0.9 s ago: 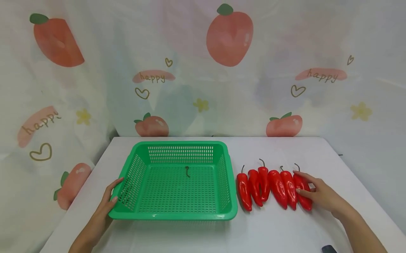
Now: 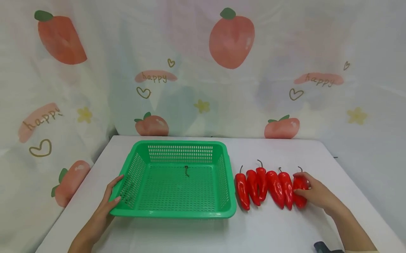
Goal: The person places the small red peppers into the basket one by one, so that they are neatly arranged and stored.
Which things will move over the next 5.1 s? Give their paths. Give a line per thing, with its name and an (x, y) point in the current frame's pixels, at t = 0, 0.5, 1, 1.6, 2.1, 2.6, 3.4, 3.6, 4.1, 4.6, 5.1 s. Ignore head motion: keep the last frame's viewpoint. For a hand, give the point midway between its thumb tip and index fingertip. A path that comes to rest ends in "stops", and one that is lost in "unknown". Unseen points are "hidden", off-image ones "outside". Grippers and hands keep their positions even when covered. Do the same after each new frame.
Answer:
small red pepper: (300, 190) (295, 174) (271, 161) (233, 158) (218, 155) (197, 153) (162, 157) (159, 158) (151, 163) (150, 171) (152, 173)
right hand: (301, 183) (299, 166) (274, 151) (240, 148) (224, 144) (201, 144) (164, 146) (161, 148) (153, 154) (152, 163) (156, 166)

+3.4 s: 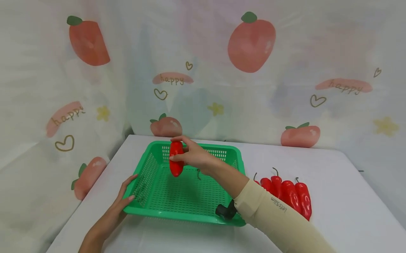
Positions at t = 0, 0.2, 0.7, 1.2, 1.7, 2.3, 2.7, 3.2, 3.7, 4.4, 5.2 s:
small red pepper: (176, 158) (173, 159) (164, 165) (163, 173) (165, 174) (157, 182) stops
right hand: (178, 148) (175, 150) (167, 155) (165, 164) (168, 167) (166, 172) (167, 170) (169, 158) (184, 153) (220, 157) (275, 179)

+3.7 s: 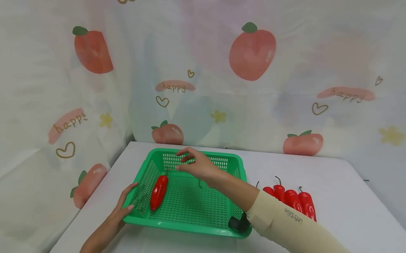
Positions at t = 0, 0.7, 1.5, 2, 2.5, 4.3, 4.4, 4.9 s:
small red pepper: (307, 204) (307, 204) (307, 204) (307, 204) (307, 204) hidden (321, 215) (324, 203)
right hand: (184, 161) (221, 166) (278, 189) (305, 194) (322, 203) unknown

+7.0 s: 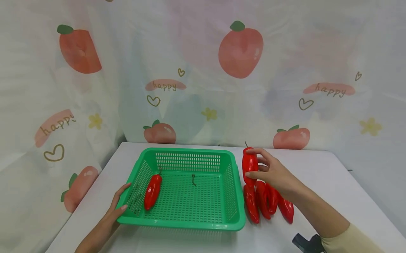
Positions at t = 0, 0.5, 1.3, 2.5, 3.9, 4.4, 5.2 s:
small red pepper: (250, 167) (230, 168) (198, 167) (167, 175) (162, 194) stops
right hand: (253, 162) (234, 160) (200, 160) (169, 170) (170, 187) (166, 174) (184, 162)

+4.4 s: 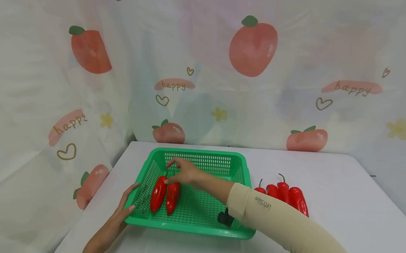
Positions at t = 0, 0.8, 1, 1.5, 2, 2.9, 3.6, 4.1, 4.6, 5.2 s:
small red pepper without stem: (298, 201) (298, 201) (298, 201) (298, 201) (298, 201) (298, 201) (298, 201) (298, 201) (298, 201) (303, 211)
right hand: (174, 174) (192, 164) (197, 161) (218, 161) (239, 171) (283, 185) (310, 193) (311, 194) (305, 198) (300, 202)

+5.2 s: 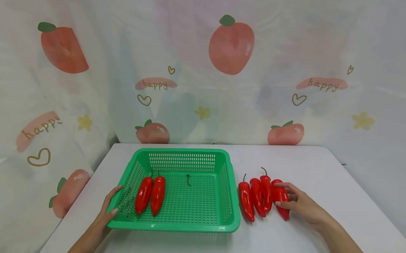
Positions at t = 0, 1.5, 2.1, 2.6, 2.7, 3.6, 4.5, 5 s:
small red pepper without stem: (280, 199) (285, 202) (283, 194) (278, 185) (276, 184) (245, 170) (201, 177) (177, 187)
right hand: (281, 193) (284, 196) (286, 184) (282, 174) (280, 172) (253, 159) (209, 164) (184, 175)

